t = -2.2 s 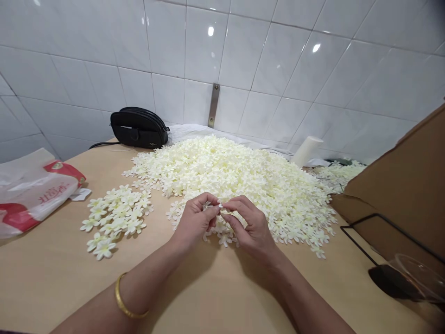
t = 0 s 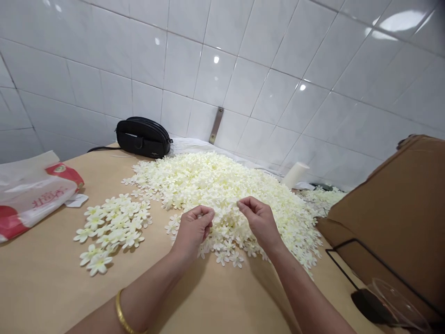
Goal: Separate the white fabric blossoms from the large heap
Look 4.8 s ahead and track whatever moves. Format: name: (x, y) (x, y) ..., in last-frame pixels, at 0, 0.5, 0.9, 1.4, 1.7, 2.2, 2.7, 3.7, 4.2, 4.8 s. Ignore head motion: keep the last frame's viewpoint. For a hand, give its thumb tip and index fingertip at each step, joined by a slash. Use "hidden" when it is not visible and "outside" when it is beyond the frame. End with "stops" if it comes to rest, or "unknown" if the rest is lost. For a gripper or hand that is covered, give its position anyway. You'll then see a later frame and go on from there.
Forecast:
white fabric blossom: (236, 207) (233, 195) hidden hidden hidden hidden hidden hidden hidden hidden
left hand: (218, 211)/(213, 217) (219, 212)/(215, 219) (219, 212)/(214, 218) (201, 200)/(214, 211) (205, 199)/(217, 205) (219, 217)/(213, 200) (221, 215)/(212, 197) (216, 207)/(213, 215) (223, 215)/(222, 221) (239, 194)/(241, 193)
right hand: (239, 203)/(238, 211) (236, 194)/(231, 197) (227, 192)/(229, 200) (234, 202)/(229, 201) (219, 225)/(215, 219) (221, 227)/(219, 212) (224, 221)/(223, 214) (237, 186)/(234, 188) (248, 218)/(243, 212) (249, 222)/(245, 216)

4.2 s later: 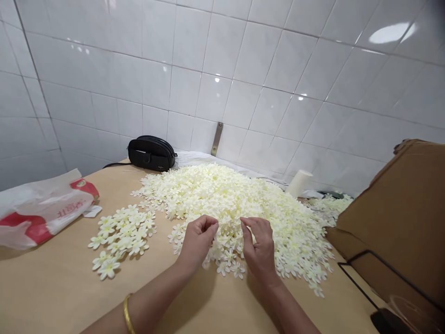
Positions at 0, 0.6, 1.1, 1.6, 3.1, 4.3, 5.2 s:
white fabric blossom: hidden hidden hidden (120, 287) (178, 292) (194, 298) (194, 298)
left hand: (221, 222)/(220, 228) (237, 202)/(238, 202) (117, 293)/(130, 271) (124, 324)/(133, 305) (172, 309)/(182, 301) (238, 224)/(238, 228) (237, 228)/(233, 233)
right hand: (246, 226)/(241, 220) (248, 230)/(244, 224) (238, 235)/(235, 230) (242, 236)/(238, 233) (234, 236)/(231, 237) (246, 226)/(240, 233) (243, 227)/(240, 235)

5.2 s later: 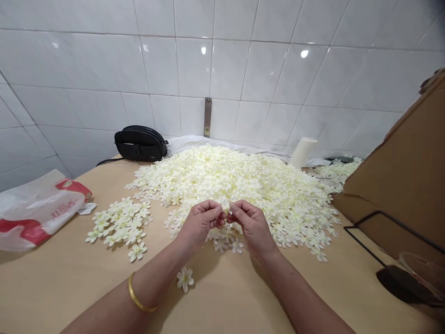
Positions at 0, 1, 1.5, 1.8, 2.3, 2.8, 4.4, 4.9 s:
white fabric blossom: (226, 209) (225, 214) (220, 212) (224, 216) (223, 213) (222, 215) outside hidden
left hand: (225, 208)/(222, 213) (224, 210)/(221, 213) (219, 206)/(217, 211) (226, 212)/(225, 213) (223, 207)/(218, 212) (222, 207)/(217, 213) outside unknown
right hand: (232, 206)/(230, 215) (224, 215)/(230, 223) (224, 214)/(223, 218) (226, 212)/(228, 222) (237, 200)/(230, 212) (227, 211)/(227, 219) (229, 219)/(227, 214) (225, 222)/(222, 219)

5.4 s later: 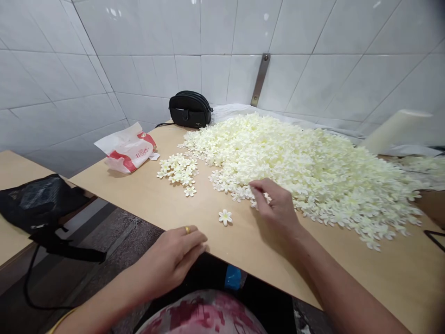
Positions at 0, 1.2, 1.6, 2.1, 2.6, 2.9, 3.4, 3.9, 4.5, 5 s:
white fabric blossom: (225, 216) (283, 233) (283, 231) (280, 224) (284, 230) (283, 228) (281, 226) (283, 227) (277, 225) (288, 218)
left hand: (201, 251)/(202, 257) (276, 256)/(293, 257) (283, 254)/(299, 253) (288, 247)/(295, 249) (278, 248)/(290, 247) (283, 249)/(291, 256) (289, 240)/(287, 249) (286, 243)/(289, 251) (277, 225)/(278, 226) (293, 217)/(290, 209)
right hand: (255, 193)/(247, 191) (306, 255)/(290, 233) (297, 258)/(282, 235) (285, 245)/(277, 229) (309, 255)/(290, 227) (305, 255)/(289, 229) (295, 241)/(283, 235) (293, 233)/(284, 226) (292, 235)/(284, 230) (292, 220)/(282, 209)

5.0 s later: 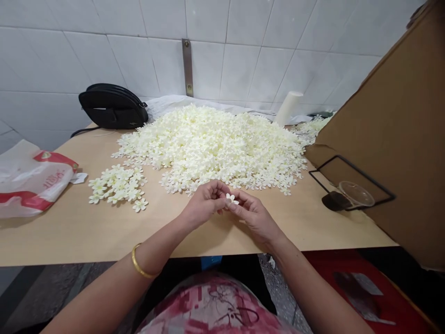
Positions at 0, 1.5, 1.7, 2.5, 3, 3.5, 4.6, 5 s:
white fabric blossom: (232, 199) (201, 168) (200, 168) (192, 170) (198, 171) (207, 167) (205, 171) (207, 172)
left hand: (231, 200)/(229, 194) (202, 168)/(203, 180) (199, 169)/(203, 175) (195, 173)/(197, 173) (202, 171)/(195, 174) (194, 163)/(195, 168) (204, 171)/(203, 173) (203, 169)/(206, 176)
right hand: (231, 203)/(225, 195) (202, 169)/(204, 174) (201, 171)/(199, 175) (200, 180)/(191, 173) (200, 171)/(196, 168) (207, 171)/(206, 173) (206, 170)/(199, 167) (209, 168)/(211, 180)

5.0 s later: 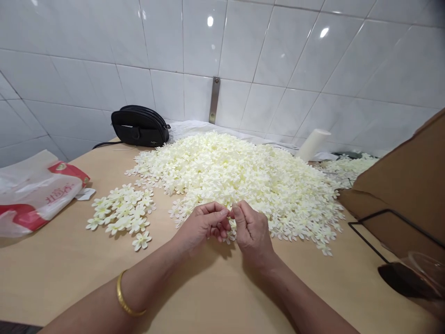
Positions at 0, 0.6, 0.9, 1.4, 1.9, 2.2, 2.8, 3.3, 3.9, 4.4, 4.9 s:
white fabric blossom: (230, 212) (222, 211) (222, 209) (221, 206) (221, 212) (222, 208) (226, 214) (219, 208) (223, 213) (224, 206) (213, 199)
left hand: (227, 210)/(228, 217) (221, 205)/(224, 221) (223, 212)/(216, 210) (222, 209)/(213, 209) (216, 209)/(213, 203) (219, 199)/(216, 210) (225, 207)/(220, 215) (219, 203)/(215, 210) (225, 214)/(219, 212) (221, 209)/(215, 207) (211, 200)/(206, 199)
right hand: (233, 208)/(234, 223) (228, 216)/(225, 213) (222, 217)/(217, 196) (227, 214)/(221, 207) (224, 219)/(218, 204) (227, 210)/(226, 217) (229, 204)/(227, 221) (224, 213)/(222, 213) (233, 212)/(222, 214) (234, 205)/(230, 210) (245, 192)/(244, 198)

